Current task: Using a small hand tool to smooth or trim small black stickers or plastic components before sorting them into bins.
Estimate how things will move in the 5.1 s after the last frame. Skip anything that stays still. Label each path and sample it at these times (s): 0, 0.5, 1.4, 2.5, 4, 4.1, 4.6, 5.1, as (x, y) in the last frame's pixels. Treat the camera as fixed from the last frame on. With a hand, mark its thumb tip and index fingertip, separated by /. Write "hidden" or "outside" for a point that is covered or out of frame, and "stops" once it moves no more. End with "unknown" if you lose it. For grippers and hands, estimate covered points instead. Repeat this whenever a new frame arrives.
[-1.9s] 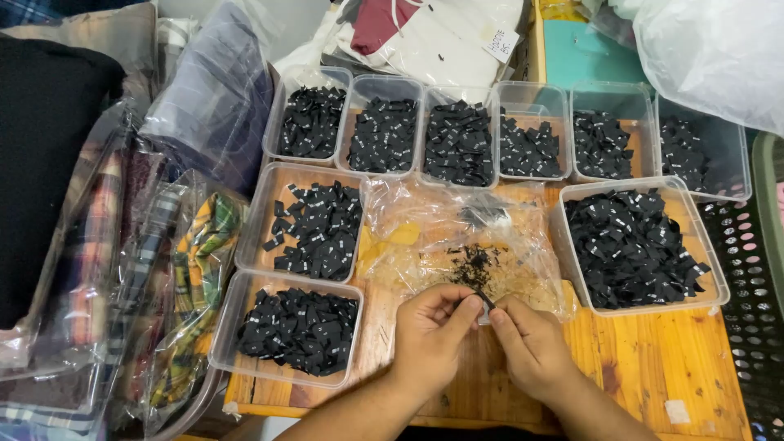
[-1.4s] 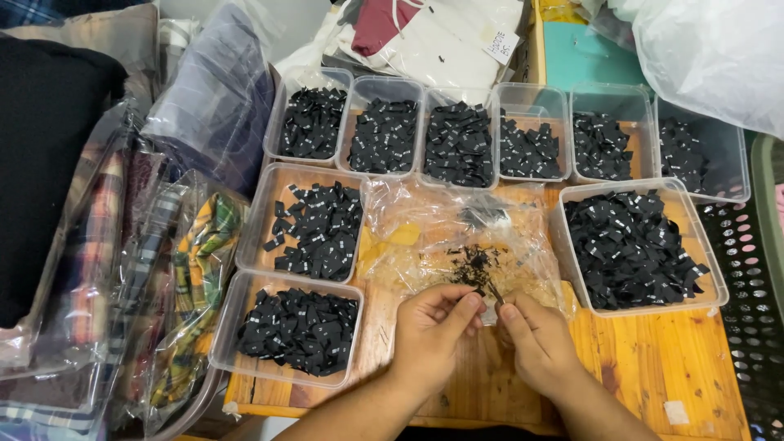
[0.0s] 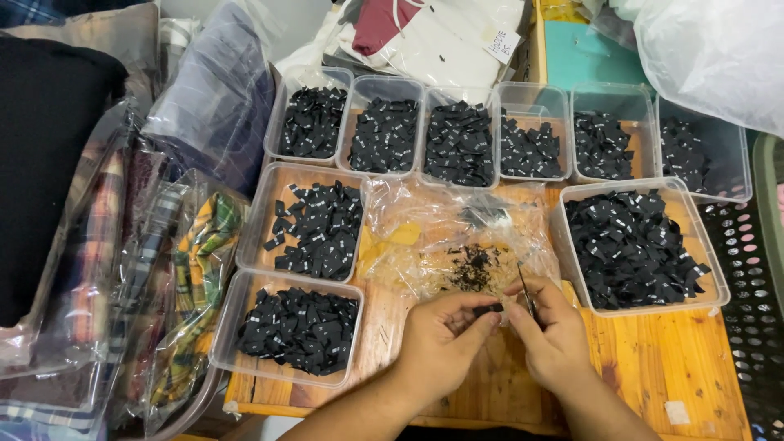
small black thread snips: (530, 300) (528, 305) (534, 310) (537, 296) (545, 301) (552, 297) (578, 151) (596, 142)
small black label: (489, 309) (488, 302) (499, 321) (500, 308) (502, 302) (506, 300) hidden hidden
left hand: (498, 319)/(501, 302) (487, 312)/(480, 276) (497, 325)/(481, 263) (498, 325)/(501, 297) (486, 310)/(494, 294) stops
right hand: (512, 305)/(508, 291) (505, 310)/(505, 310) (509, 315)/(507, 320) (514, 305)/(509, 305) (514, 300)/(513, 304) (520, 299)/(521, 301) (564, 156)/(567, 168) (583, 136)/(577, 140)

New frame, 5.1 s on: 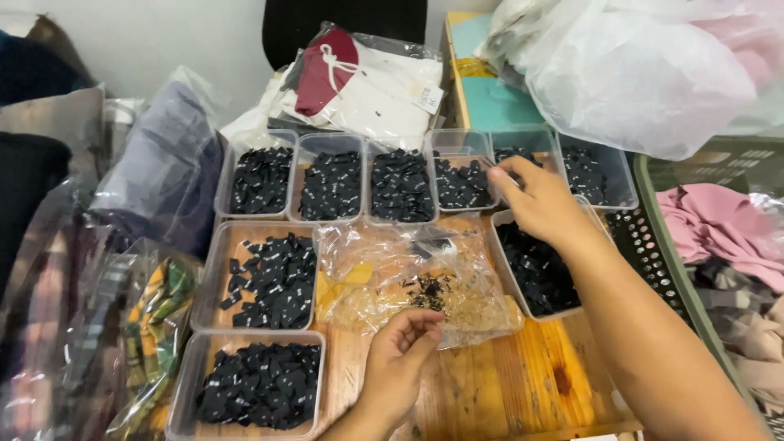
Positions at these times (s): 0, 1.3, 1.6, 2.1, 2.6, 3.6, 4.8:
small black thread snips: (507, 175) (567, 248) (583, 246) (488, 300) (484, 307) (488, 308) (463, 320)
left hand: (437, 335)/(444, 318) (434, 326)/(439, 307) (438, 328)/(445, 314) (438, 316)/(437, 301) (436, 315)/(435, 308) (443, 323)/(445, 309) (437, 321)/(433, 310)
right hand: (495, 171)/(494, 175) (540, 252)/(545, 263) (542, 255)/(539, 261) (450, 304)/(445, 311) (446, 314)/(444, 329) (459, 315)/(459, 320) (470, 322)/(463, 344)

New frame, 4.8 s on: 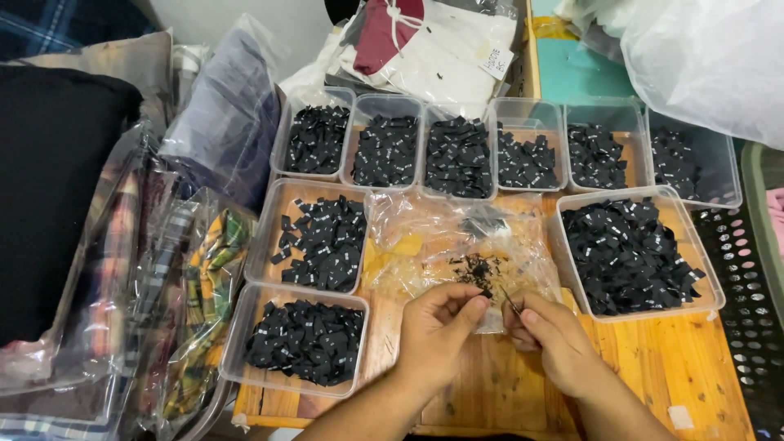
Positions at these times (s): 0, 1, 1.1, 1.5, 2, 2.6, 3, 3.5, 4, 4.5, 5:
small black thread snips: (513, 307) (499, 312) (500, 310) (500, 309) (498, 311) stops
left hand: (485, 305)/(482, 292) (484, 305)/(485, 300) (484, 307)/(485, 304) (485, 309)/(486, 309) stops
right hand: (522, 310)/(509, 331) (507, 317)/(509, 342) (509, 314)/(514, 343) (515, 309)/(513, 341) (510, 314)/(513, 346) (508, 317)/(512, 346) (507, 317)/(514, 347) (507, 315)/(509, 345) stops

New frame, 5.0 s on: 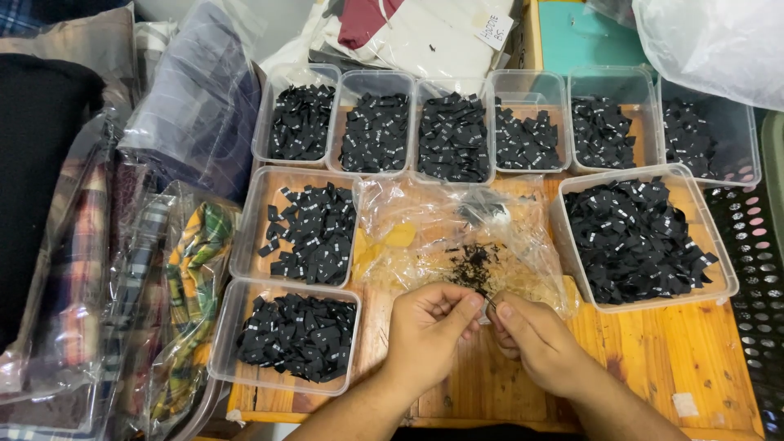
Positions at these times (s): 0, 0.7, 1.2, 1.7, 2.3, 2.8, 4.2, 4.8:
small black thread snips: (491, 305) (492, 304) (492, 305) (490, 302) (489, 303) (489, 301) (490, 301) (525, 294)
left hand: (479, 300)/(481, 304) (481, 303)/(481, 303) (481, 302)/(481, 305) (480, 301)/(480, 303) (476, 301)/(478, 297) (477, 302)/(478, 296) (481, 302)/(480, 299) (465, 295)/(483, 285)
right hand: (500, 309)/(506, 338) (504, 308)/(507, 339) (500, 311)/(505, 338) (499, 308)/(509, 337) (502, 314)/(496, 325) (501, 314)/(499, 325) (502, 313)/(498, 323) (514, 302)/(507, 300)

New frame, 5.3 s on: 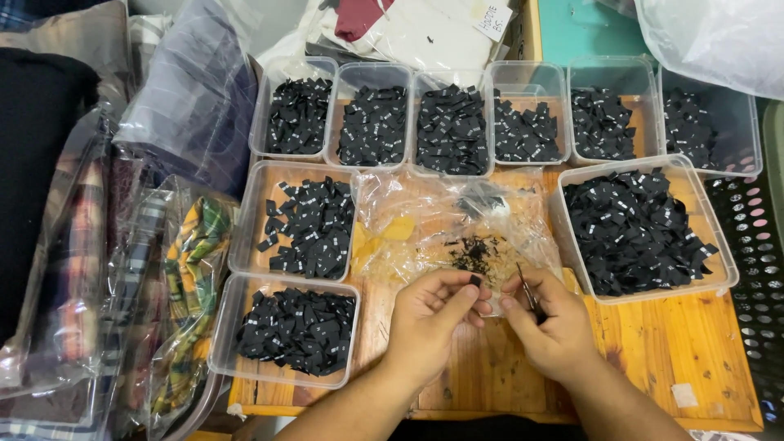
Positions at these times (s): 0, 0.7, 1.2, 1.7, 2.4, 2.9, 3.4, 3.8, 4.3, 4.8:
small black thread snips: (530, 298) (530, 297) (530, 299) (530, 299) (531, 298) (511, 293) (489, 299) stops
small black label: (475, 282) (480, 293) (489, 304) (487, 310) (488, 307) (482, 296) (478, 297) (477, 293) stops
left hand: (476, 293)/(478, 279) (482, 303)/(481, 286) (490, 308)/(490, 298) (495, 312)/(498, 306) (493, 309)/(497, 297) (480, 301)/(482, 295) (472, 296)/(475, 298) (473, 296)/(476, 300) (474, 296)/(476, 294) (474, 295)/(476, 293)
right hand: (507, 300)/(507, 290) (504, 306)/(499, 294) (501, 310)/(501, 305) (506, 311)/(504, 309) (504, 310)/(504, 310) (524, 303)/(498, 305) (495, 314)/(489, 308) stops

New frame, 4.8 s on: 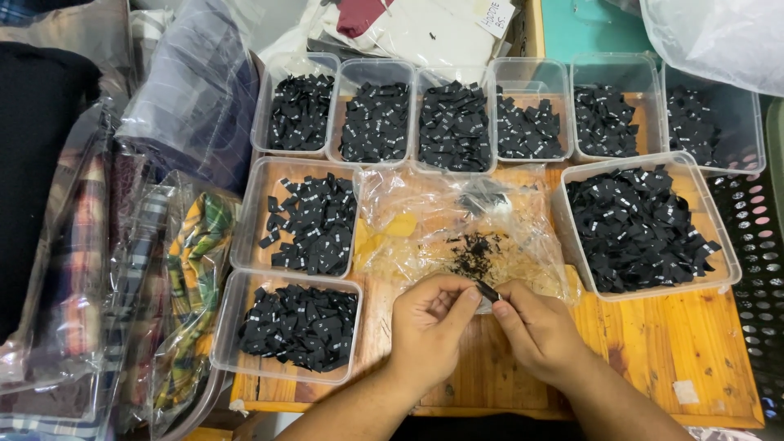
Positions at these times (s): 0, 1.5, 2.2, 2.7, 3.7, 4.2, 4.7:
small black thread snips: (489, 292) (536, 283) (529, 297) (634, 258) (778, 157) (641, 208) (659, 207)
small black label: (479, 287) (487, 286) (494, 291) (584, 257) hidden hidden hidden
left hand: (476, 292)/(478, 290) (480, 300)/(492, 273) (489, 312)/(495, 283) (485, 308)/(490, 273) (484, 306)/(488, 270) (471, 289)/(476, 263) (441, 281)/(455, 276)
right hand: (499, 306)/(496, 306) (507, 292)/(507, 292) (503, 293)/(493, 282) (608, 260)/(601, 253) (755, 163)/(783, 141) (620, 215)/(620, 197) (626, 203)/(624, 195)

